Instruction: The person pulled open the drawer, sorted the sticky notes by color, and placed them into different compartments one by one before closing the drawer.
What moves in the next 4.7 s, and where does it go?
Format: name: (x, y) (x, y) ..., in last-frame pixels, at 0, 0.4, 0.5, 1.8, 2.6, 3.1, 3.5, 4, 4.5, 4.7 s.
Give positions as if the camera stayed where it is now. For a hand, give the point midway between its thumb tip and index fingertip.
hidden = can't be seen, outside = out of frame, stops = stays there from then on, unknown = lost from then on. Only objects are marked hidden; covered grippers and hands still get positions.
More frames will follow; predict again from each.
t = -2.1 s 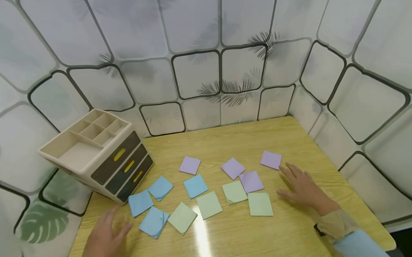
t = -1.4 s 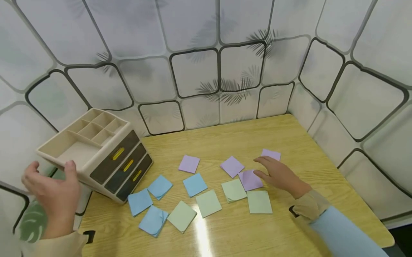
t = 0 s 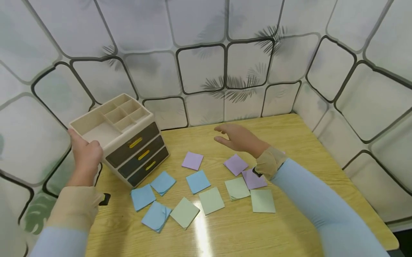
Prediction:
cream desktop drawer organizer: (120, 140) (132, 134) (136, 133) (150, 122) stops
translucent gray drawer with yellow handle: (133, 144) (142, 140) (144, 139) (152, 130) (153, 129) (153, 129) (153, 128) (152, 131) stops
left hand: (81, 136) (95, 124) (100, 121) (117, 109) (145, 115) (147, 119) stops
right hand: (215, 135) (193, 122) (186, 119) (173, 110) (170, 118) (160, 133) (159, 130) (157, 130) (156, 133) (156, 135)

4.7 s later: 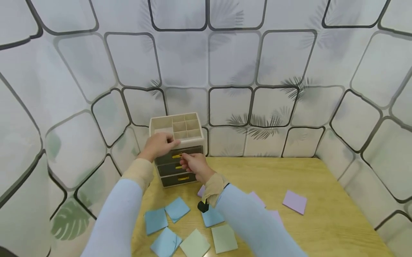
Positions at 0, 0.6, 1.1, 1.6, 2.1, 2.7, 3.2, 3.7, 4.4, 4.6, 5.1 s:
translucent gray drawer with yellow handle: (178, 155) (180, 159) (180, 163) (180, 167) stops
left hand: (175, 144) (175, 143) (175, 142) (175, 142) (175, 142) (176, 143) (174, 139) (160, 142) (151, 174) (152, 176) (156, 179)
right hand: (181, 156) (182, 163) (183, 168) (184, 174) (184, 178) (186, 179) (187, 183) (207, 183) (254, 185) (259, 189) (261, 197)

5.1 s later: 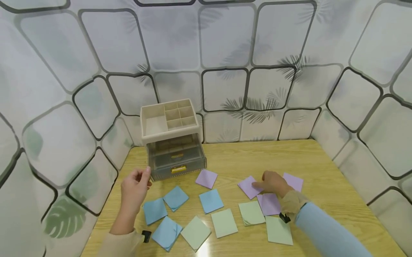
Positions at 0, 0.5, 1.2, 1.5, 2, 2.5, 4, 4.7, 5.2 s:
purple sticky note pad: (250, 188) (250, 187) (250, 186) (251, 183) (252, 173) (248, 156) (200, 136) (180, 150) (177, 155)
right hand: (259, 183) (257, 187) (257, 186) (257, 179) (257, 167) (254, 151) (207, 127) (185, 141) (181, 149)

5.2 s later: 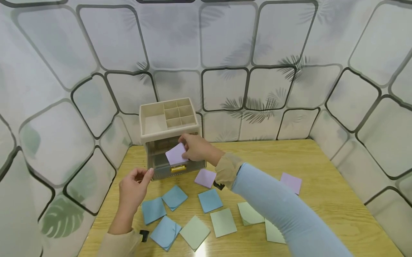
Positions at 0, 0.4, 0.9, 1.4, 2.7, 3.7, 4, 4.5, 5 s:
right hand: (181, 148) (182, 151) (187, 154) (187, 155) (225, 140) (219, 157) (215, 160) (211, 168) (210, 177)

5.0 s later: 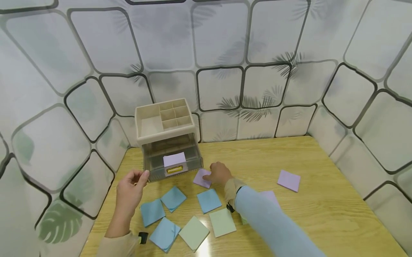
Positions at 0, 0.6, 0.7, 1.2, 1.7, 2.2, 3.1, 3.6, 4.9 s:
purple sticky note pad: (203, 178) (203, 178) (203, 178) (203, 179) (203, 178) (205, 176) (212, 165) (215, 154) (216, 133)
right hand: (208, 177) (208, 178) (208, 177) (208, 176) (208, 174) (209, 173) (214, 158) (221, 146) (221, 127)

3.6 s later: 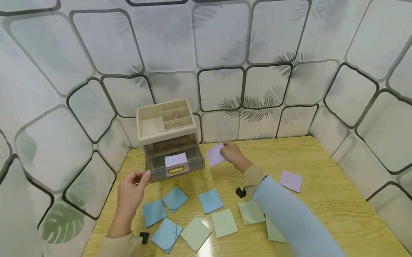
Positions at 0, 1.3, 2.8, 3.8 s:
purple sticky note pad: (216, 154) (217, 134) (181, 148) (173, 157)
right hand: (222, 147) (222, 127) (182, 140) (174, 152)

